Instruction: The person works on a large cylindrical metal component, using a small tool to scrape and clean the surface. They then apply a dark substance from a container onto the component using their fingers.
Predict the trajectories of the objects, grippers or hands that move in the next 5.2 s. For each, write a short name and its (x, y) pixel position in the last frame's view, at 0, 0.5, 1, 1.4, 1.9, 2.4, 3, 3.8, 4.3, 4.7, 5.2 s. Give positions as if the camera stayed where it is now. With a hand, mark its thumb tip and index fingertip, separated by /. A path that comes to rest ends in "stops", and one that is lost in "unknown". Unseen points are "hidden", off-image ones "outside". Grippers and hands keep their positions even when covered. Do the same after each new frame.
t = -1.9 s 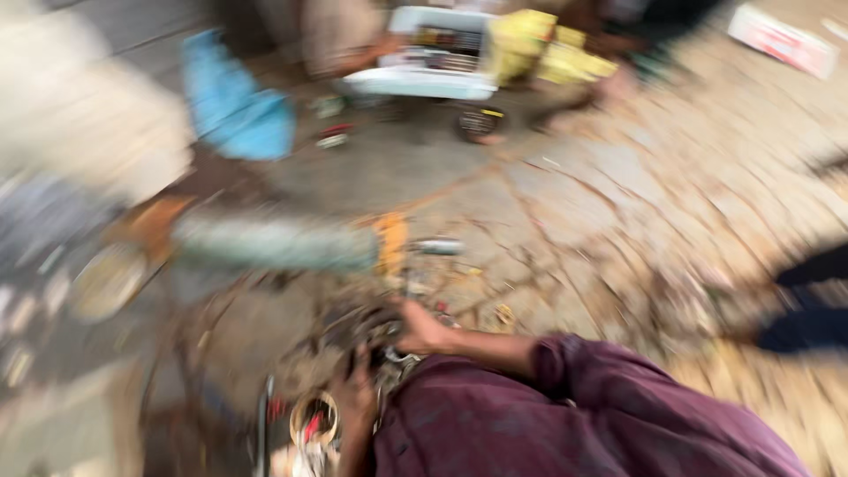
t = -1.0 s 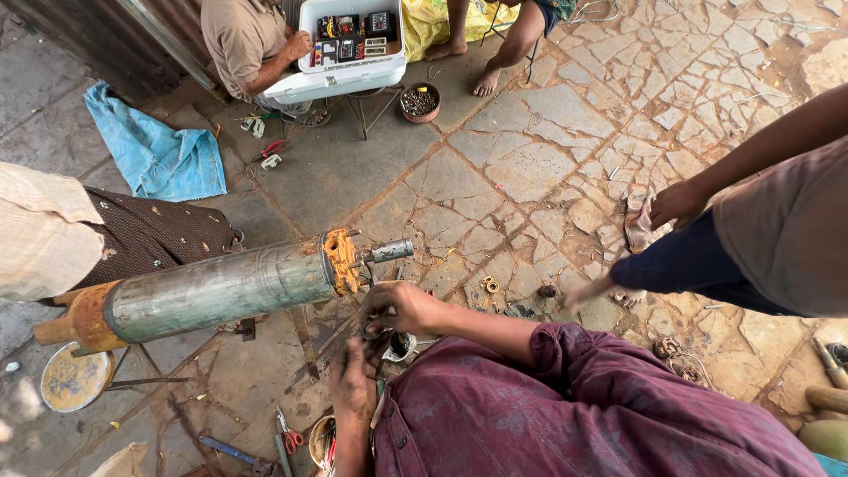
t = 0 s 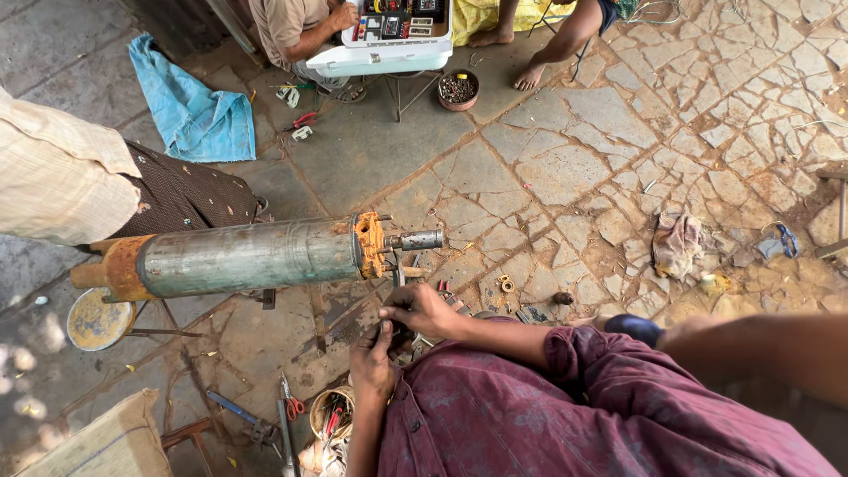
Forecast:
lump of dark putty: (388, 329) (392, 320) (392, 336) (369, 332) (370, 321) (369, 340) (358, 353) (372, 366) (373, 376) (348, 385) (348, 388)
left hand: (385, 326)/(398, 326) (379, 322)/(394, 317) (382, 324)/(404, 328) (375, 324)/(379, 312) (377, 322)/(382, 310) (379, 338)/(386, 341) (352, 353)/(369, 347) (367, 359)/(385, 354) (370, 370)/(387, 367) (340, 381)/(354, 379) (337, 381)/(351, 378)
right hand: (384, 315)/(386, 311) (391, 322)/(384, 310) (415, 241)/(411, 211) (407, 236)/(395, 215) (385, 316)/(369, 301) (370, 324)/(365, 315) (371, 331)/(355, 329) (375, 359)/(367, 351) (379, 361)/(375, 359) (363, 303)/(357, 296) (369, 296)/(372, 285)

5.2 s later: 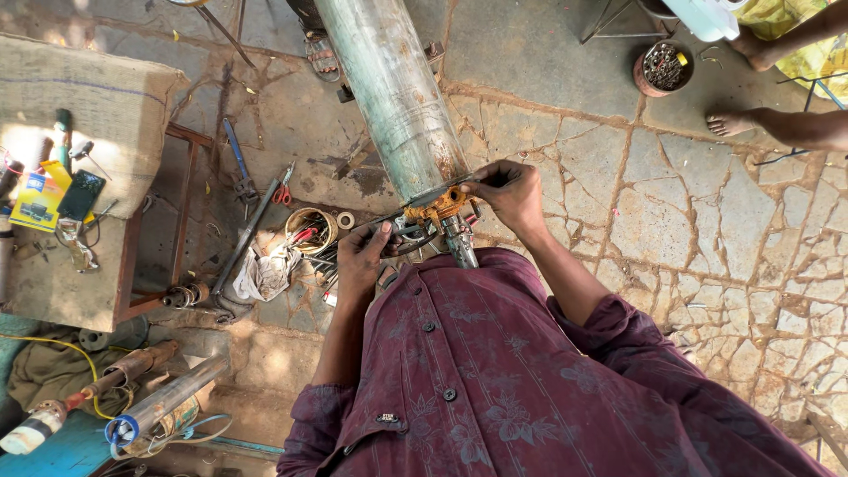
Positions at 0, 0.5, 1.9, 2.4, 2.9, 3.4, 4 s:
lump of dark putty: (387, 237) (386, 237) (386, 235) (414, 224) (402, 229) stops
left hand: (386, 225)/(394, 232) (386, 225)/(394, 234) (385, 224)/(392, 233) (408, 215)/(430, 223) (405, 220)/(415, 228) stops
right hand: (470, 185)/(478, 179) (462, 188)/(462, 181) (463, 176)/(470, 170) (421, 226)/(422, 215) (477, 213)/(448, 173) (477, 199)/(439, 182) (480, 201)/(441, 190)

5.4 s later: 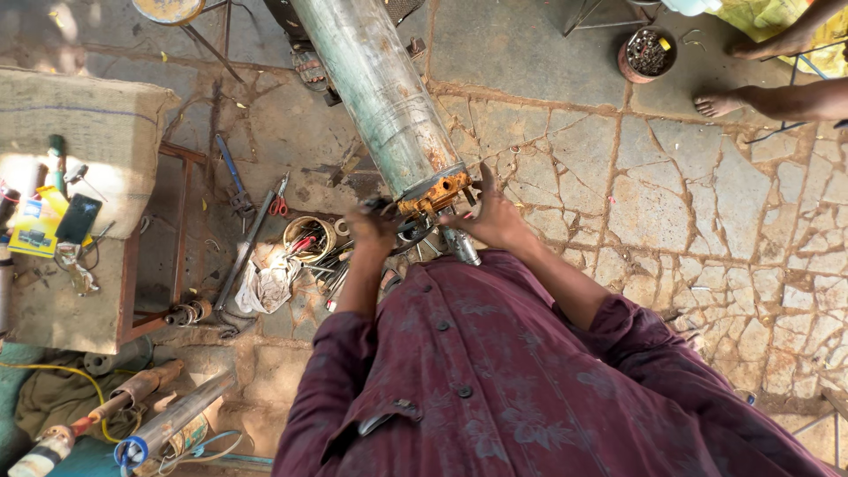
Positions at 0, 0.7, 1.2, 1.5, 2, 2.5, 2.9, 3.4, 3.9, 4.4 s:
large metal cylinder motor with orange ends: (367, 73) (354, 59) (361, 48) (355, 48) (342, 70) (369, 70) stops
lump of dark putty: (379, 208) hidden hidden hidden hidden (437, 277) (417, 261) (403, 242) (398, 248) (399, 212)
left hand: (365, 205)/(376, 201) (407, 182)/(421, 182) (430, 207)/(442, 211) (420, 219)/(431, 222) (370, 241)/(383, 243) (456, 273)/(449, 289) (430, 249)/(435, 265) (408, 224)/(416, 238) (399, 230)/(409, 244) (412, 192)/(421, 212)
right hand: (447, 224)/(495, 167) (429, 217)/(482, 178) (444, 212)/(500, 173) (448, 209)/(477, 197) (459, 214)/(452, 213) (457, 278)/(445, 268) (498, 173)/(492, 171) (500, 160)/(497, 154) (489, 151)/(490, 141) (488, 153)/(487, 143)

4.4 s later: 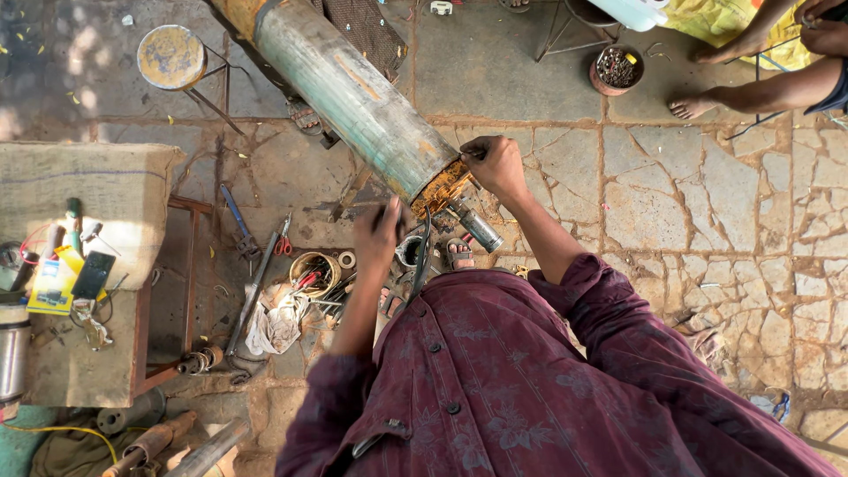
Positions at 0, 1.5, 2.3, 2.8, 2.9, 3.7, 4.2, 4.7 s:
lump of dark putty: (386, 219) (417, 132) (414, 130) (417, 130) (417, 128) (422, 128) (437, 231) (398, 242)
left hand: (395, 198)/(407, 217) (431, 117)/(424, 129) (428, 114)/(422, 126) (427, 113)/(423, 126) (427, 112)/(421, 126) (433, 107)/(427, 122) (449, 232)/(436, 248) (407, 227)/(416, 245)
right hand: (467, 156)/(465, 147) (449, 202)/(464, 156) (452, 199)/(464, 158) (442, 203)/(461, 156) (441, 202)/(461, 156) (449, 192)/(448, 167) (448, 241)/(442, 221) (466, 170)/(461, 168)

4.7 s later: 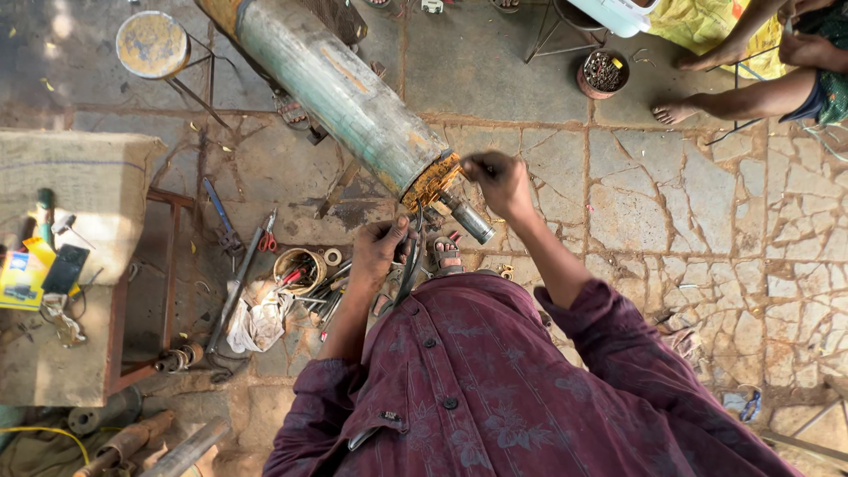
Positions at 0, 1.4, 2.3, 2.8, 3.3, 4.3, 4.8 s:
lump of dark putty: (396, 237) (387, 243) (389, 241) (408, 126) (411, 126) (413, 115) (410, 118)
left hand: (405, 222)/(414, 241) (391, 225)/(404, 243) (393, 226)/(406, 245) (422, 115)/(417, 135) (427, 110)/(412, 131) (425, 95)/(413, 119) (423, 99)/(410, 124)
right hand: (465, 167)/(461, 164) (443, 173)/(443, 163) (443, 192)/(436, 172) (453, 185)/(440, 165) (478, 156)/(472, 138) (439, 172)/(433, 161) (441, 165)/(435, 149)

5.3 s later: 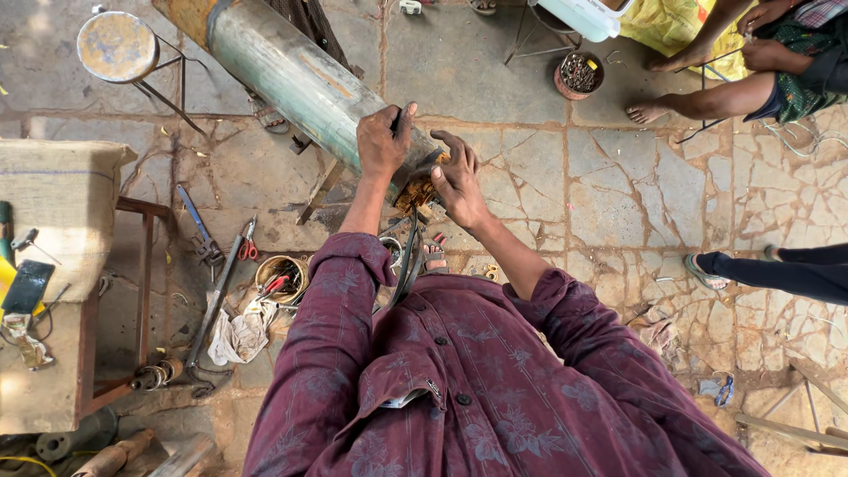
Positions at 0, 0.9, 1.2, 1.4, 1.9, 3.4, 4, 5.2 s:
lump of dark putty: (399, 123) (403, 126) (396, 119) (385, 166) (420, 248) hidden hidden hidden
left hand: (413, 106)/(400, 130) (417, 108)/(403, 132) (410, 101)/(402, 123) (398, 157)/(406, 161) (423, 243)/(433, 256) (415, 94)/(414, 85) (418, 71)/(417, 57) (422, 75)/(416, 51)
right hand: (435, 170)/(430, 181) (418, 199)/(424, 176) (418, 208)/(417, 188) (445, 205)/(447, 179) (437, 258)/(426, 236) (489, 190)/(488, 190) (458, 120)/(462, 111) (428, 152)/(448, 122)

